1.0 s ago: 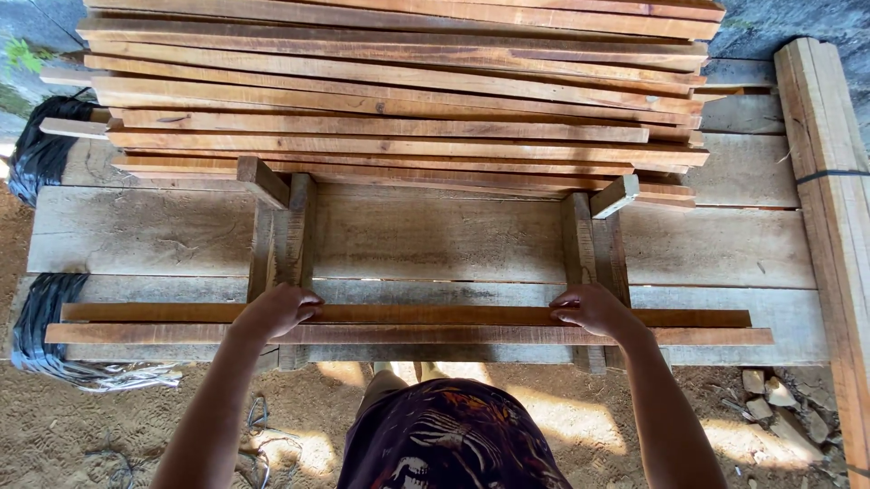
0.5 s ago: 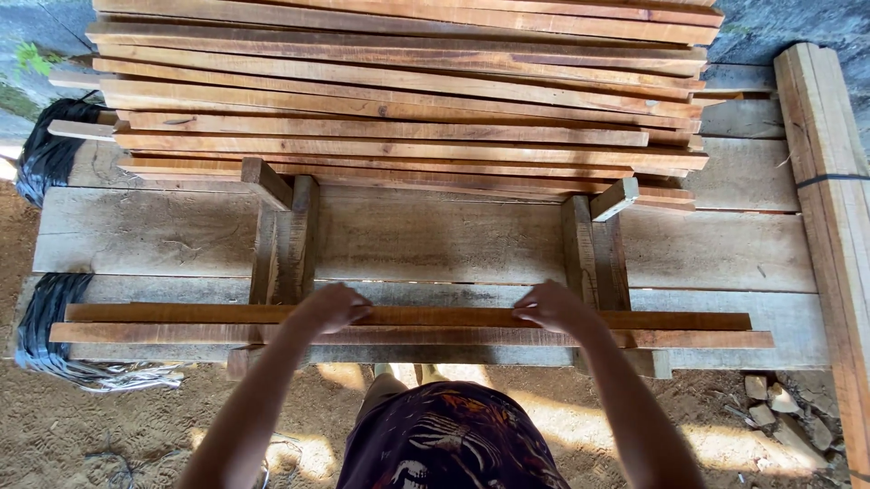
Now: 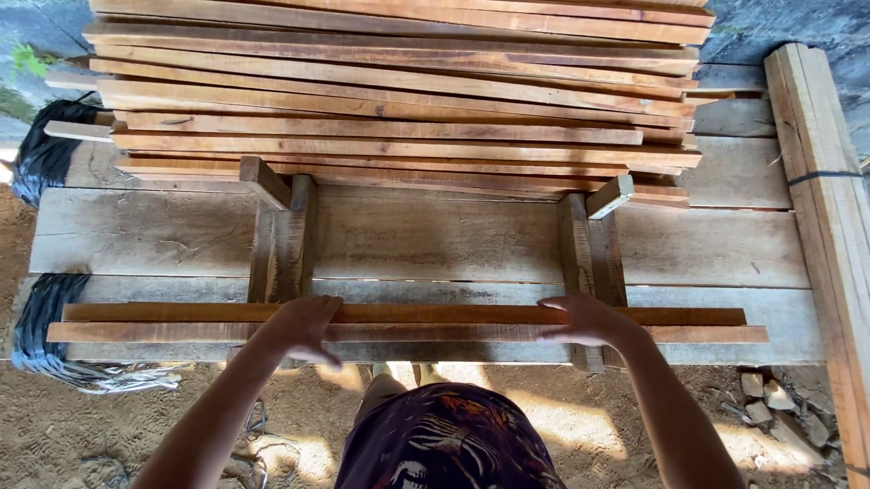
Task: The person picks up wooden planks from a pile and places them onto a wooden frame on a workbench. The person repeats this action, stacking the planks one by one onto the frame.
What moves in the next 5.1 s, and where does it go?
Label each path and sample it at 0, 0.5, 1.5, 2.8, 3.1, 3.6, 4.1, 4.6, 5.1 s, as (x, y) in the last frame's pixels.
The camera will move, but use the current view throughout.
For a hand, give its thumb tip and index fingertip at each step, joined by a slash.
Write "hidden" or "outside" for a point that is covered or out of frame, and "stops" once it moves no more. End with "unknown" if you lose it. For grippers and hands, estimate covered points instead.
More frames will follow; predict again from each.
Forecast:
long reddish wooden plank: (408, 333) (408, 325) (423, 321) stops
long brown wooden plank: (391, 43) (391, 43) (391, 43) (391, 43) (391, 43) (404, 41) (412, 54) (409, 112) (391, 195)
left hand: (338, 366)/(337, 308) (321, 338)/(328, 304) (354, 306)/(346, 308) (405, 197)/(408, 189) (391, 131)/(390, 113) (360, 76)/(357, 34) (349, 63)/(348, 45) (346, 125)/(340, 96) (341, 206)/(339, 177)
right hand: (537, 342)/(539, 304) (562, 338)/(554, 301) (534, 309)/(535, 301) (489, 203)/(488, 191) (499, 135)/(500, 117) (500, 60)/(508, 21) (509, 65)/(512, 41) (515, 122)/(527, 100) (534, 221)/(539, 187)

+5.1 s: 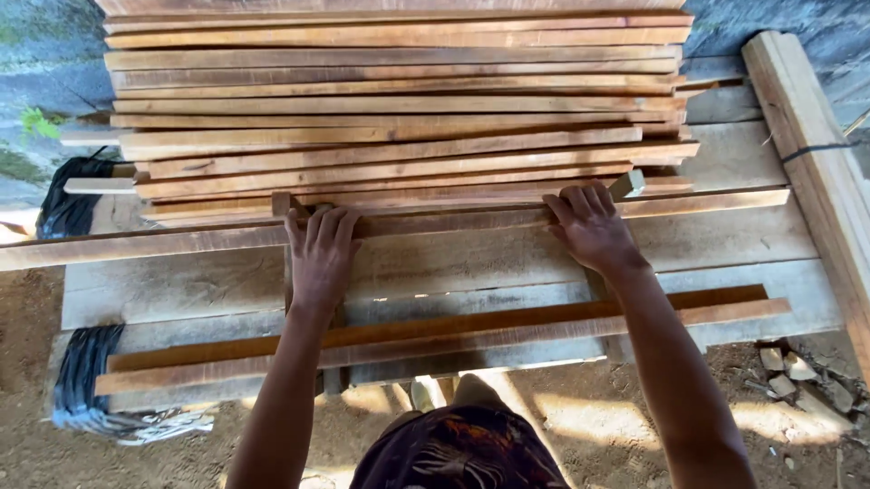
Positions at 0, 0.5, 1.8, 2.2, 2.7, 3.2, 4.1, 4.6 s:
long brown wooden plank: (405, 224) (436, 276) (448, 324) stops
left hand: (357, 240)/(353, 213) (389, 281)/(374, 278) (391, 331)/(391, 323) (378, 336)/(365, 326) (380, 340)/(374, 320) (371, 333)/(367, 323) (360, 335)/(359, 327) (493, 353)/(463, 309)
right hand: (548, 233)/(549, 199) (569, 272)/(569, 248) (574, 313)/(564, 302) (578, 318)/(576, 299) (579, 316)/(570, 303) (581, 314)/(580, 298) (586, 312)/(591, 298) (498, 352)/(508, 302)

